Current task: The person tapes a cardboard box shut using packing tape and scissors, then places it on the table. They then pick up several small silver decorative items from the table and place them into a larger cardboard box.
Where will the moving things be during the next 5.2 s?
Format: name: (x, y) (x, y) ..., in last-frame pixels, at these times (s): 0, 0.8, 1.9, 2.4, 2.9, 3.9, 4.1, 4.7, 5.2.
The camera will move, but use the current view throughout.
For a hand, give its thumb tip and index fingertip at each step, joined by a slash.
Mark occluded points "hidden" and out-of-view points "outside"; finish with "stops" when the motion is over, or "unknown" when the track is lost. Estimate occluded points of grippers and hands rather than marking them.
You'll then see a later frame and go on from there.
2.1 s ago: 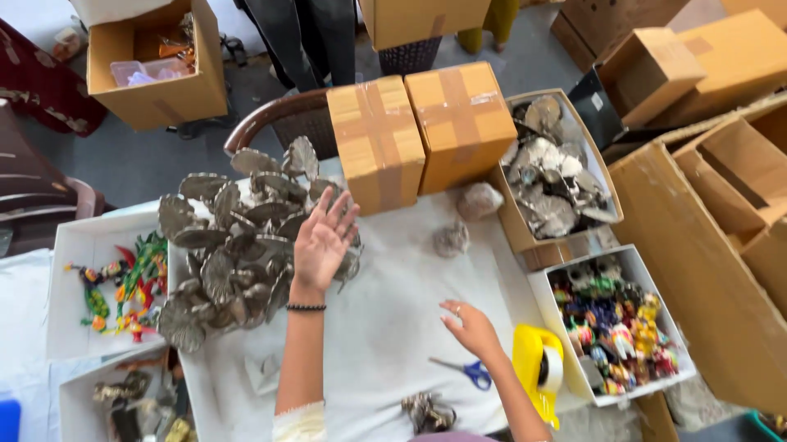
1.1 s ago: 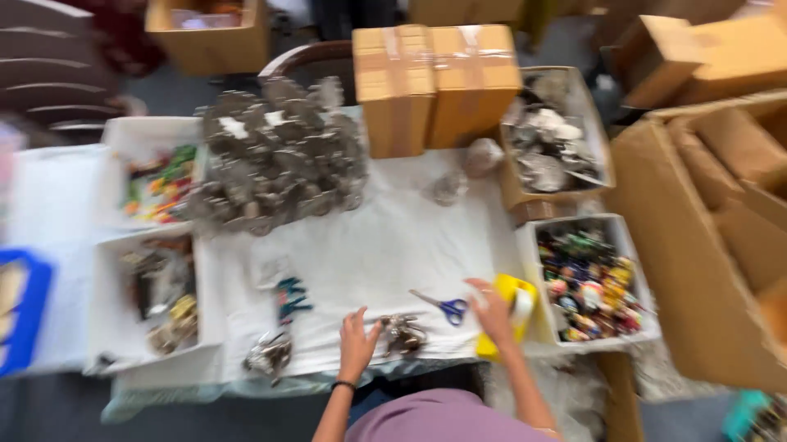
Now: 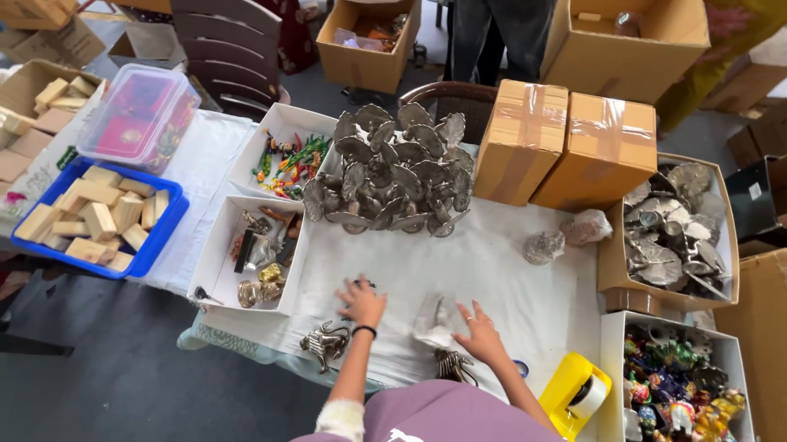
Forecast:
teal animal figurine: (364, 285) (459, 320) (435, 298) (425, 295) (405, 290) (427, 324) (419, 318) (315, 234) (279, 137)
small white wiping cloth: (434, 323) (450, 289) (448, 301) (451, 314) (457, 317) (456, 322) (451, 323) (473, 345) (479, 367)
left hand: (392, 296)/(368, 278) (445, 297)/(472, 295) (444, 293)/(431, 278) (443, 298)/(432, 287) (414, 283)/(419, 275) (454, 347)/(444, 313) (444, 341)/(441, 311) (309, 242)/(318, 232) (251, 153)/(267, 147)
right hand: (450, 332)/(454, 298) (456, 294)/(452, 288) (434, 303)/(441, 286) (440, 309)/(442, 309) (439, 305)/(447, 309) (444, 316)/(441, 337) (441, 315)/(438, 335) (461, 337)/(460, 332) (477, 357)/(482, 357)

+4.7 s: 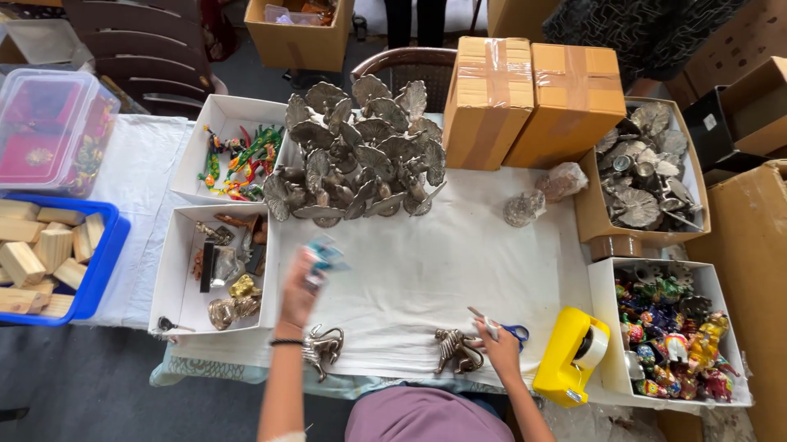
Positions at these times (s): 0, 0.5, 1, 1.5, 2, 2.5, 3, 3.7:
teal animal figurine: (323, 259) (243, 157) (244, 179) stops
small white wiping cloth: (491, 328) (500, 348) (578, 275) (638, 217) (510, 287) (495, 258) (502, 278) hidden
silver peacock figurine: hidden hidden hidden (654, 198) (507, 266) (483, 283) (474, 288) (476, 293)
left hand: (303, 260)/(309, 247) (213, 174)/(229, 164) (250, 212)/(262, 197) (392, 280)/(408, 268) (502, 265)/(517, 257) (468, 258)/(505, 263) (463, 266)/(491, 281) (482, 293)/(473, 284)
right hand: (479, 323)/(475, 318) (496, 339)/(499, 337) (597, 273)/(597, 264) (653, 219)/(658, 207) (518, 269)/(512, 262) (504, 246)/(486, 244) (521, 241)/(504, 248) (475, 290)/(479, 280)

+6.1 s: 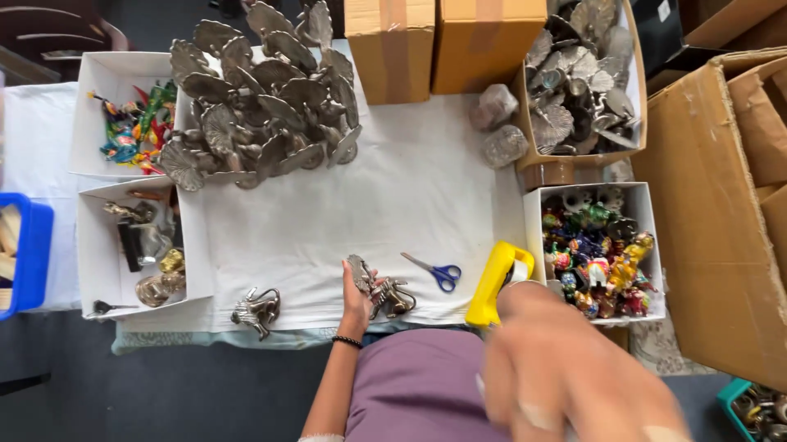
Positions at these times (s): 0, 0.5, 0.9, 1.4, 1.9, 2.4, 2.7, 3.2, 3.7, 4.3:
small white wiping cloth: hidden hidden hidden (404, 261) (459, 237) (459, 237) (459, 237) (438, 226) (420, 216) (324, 258)
silver peacock figurine: (363, 276) (379, 285) (379, 257) (351, 256) (339, 255) (331, 267) (340, 254) (281, 197) (262, 196) (262, 196)
left hand: (343, 266)/(370, 265) (366, 240)/(397, 239) (397, 254)/(398, 250) (364, 239)/(379, 246) (356, 254)/(346, 242) (354, 255)/(333, 245) (358, 238)/(353, 242) (308, 197)/(308, 194) (339, 208)/(338, 215) (344, 238)/(330, 241)
right hand: (504, 356)/(529, 378) (371, 227)/(378, 232) (402, 229)/(397, 244) (431, 233)/(432, 228) (515, 316)/(542, 320) (513, 304)/(532, 295) (457, 235)/(470, 213) (436, 234)/(459, 210) (442, 219)/(441, 206) (537, 80)/(549, 70)

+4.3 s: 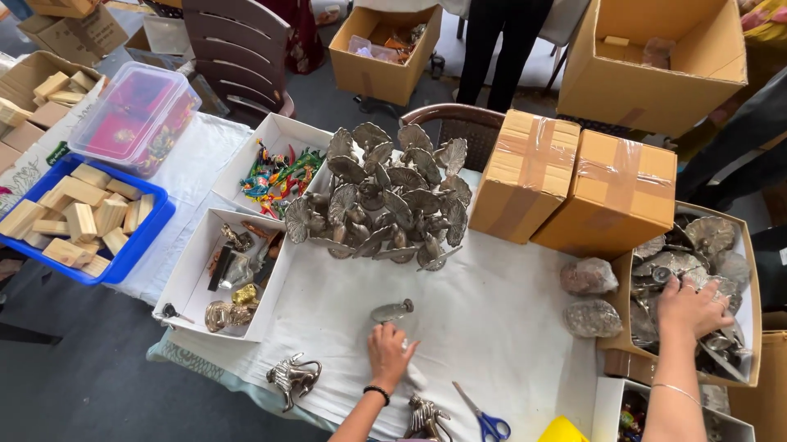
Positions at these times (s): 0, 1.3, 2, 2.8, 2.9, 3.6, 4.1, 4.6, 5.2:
small white wiping cloth: (414, 372) (405, 302) (408, 320) (458, 378) (467, 372) (507, 411) (474, 429) (446, 392) (431, 385)
silver peacock figurine: hidden (697, 274) (566, 320) (473, 348) (473, 348) (495, 367) (466, 388) (439, 385) (429, 373)
left hand: (418, 344)/(403, 340) (388, 275)/(379, 276) (395, 298)/(392, 297) (441, 335)/(430, 332) (451, 338)/(440, 333) (477, 371)/(472, 336) (461, 338)/(479, 353) (428, 333)/(447, 340) (427, 324)/(444, 328)
right hand: (668, 276)/(683, 271) (698, 288)/(700, 279) (562, 326)/(556, 320) (462, 378)/(461, 361) (451, 401)/(448, 380) (511, 399)/(524, 367) (469, 360)/(469, 347) (453, 372)/(450, 356) (432, 359)/(427, 346)

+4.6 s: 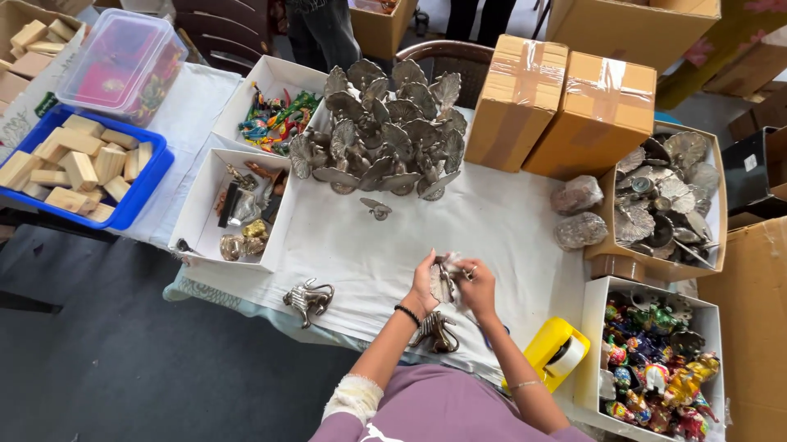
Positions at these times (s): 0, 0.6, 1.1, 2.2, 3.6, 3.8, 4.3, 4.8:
small white wiping cloth: (453, 263) (448, 250) (423, 229) (433, 261) hidden hidden (433, 288) (440, 255)
silver peacock figurine: (444, 280) (435, 264) (420, 260) (414, 262) (449, 270) (449, 269) (454, 264) (453, 263)
left hand: (431, 249)/(448, 253) (429, 237)/(445, 241) (423, 223)/(446, 239) (432, 265)/(445, 248) (455, 289)/(457, 273) (448, 279)/(450, 256) (437, 278)/(445, 281) (448, 256)/(445, 257)
right hand: (456, 277)/(452, 263) (437, 261)/(431, 249) (439, 233)/(435, 227) (442, 268)/(431, 258) (455, 271)/(451, 263) (459, 270)/(456, 263) (456, 266)/(458, 255) (465, 258)/(467, 244)

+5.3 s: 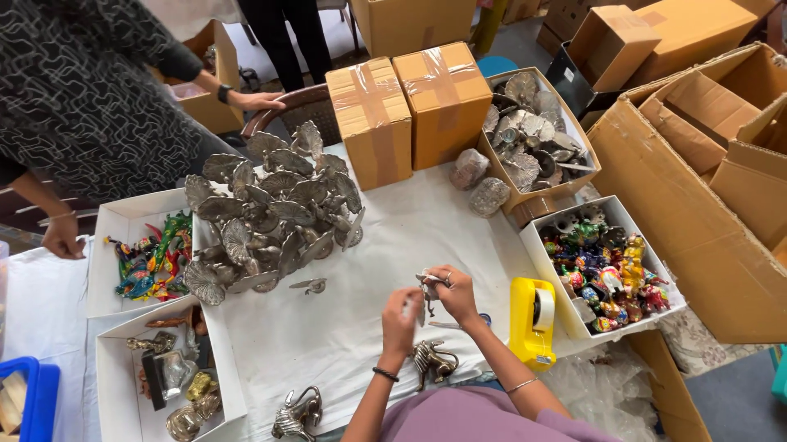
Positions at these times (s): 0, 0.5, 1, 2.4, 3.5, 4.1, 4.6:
small white wiping cloth: (407, 306) (413, 278) hidden hidden (416, 292) (397, 313) (419, 297)
silver peacock figurine: (428, 290) (407, 317) (411, 322) (397, 306) (412, 312) (400, 312) (394, 283)
left hand: (419, 296)/(416, 293) (404, 308)/(406, 300) (422, 323)/(410, 312) (365, 296)/(403, 282) (387, 298)/(419, 299) (388, 295)/(402, 297) (402, 292)/(412, 284)
right hand: (431, 280)/(424, 272) (422, 269)/(413, 263) (413, 307)/(419, 306) (405, 309)/(390, 296) (416, 284)/(414, 282) (402, 319)/(398, 310) (419, 296)/(416, 293)

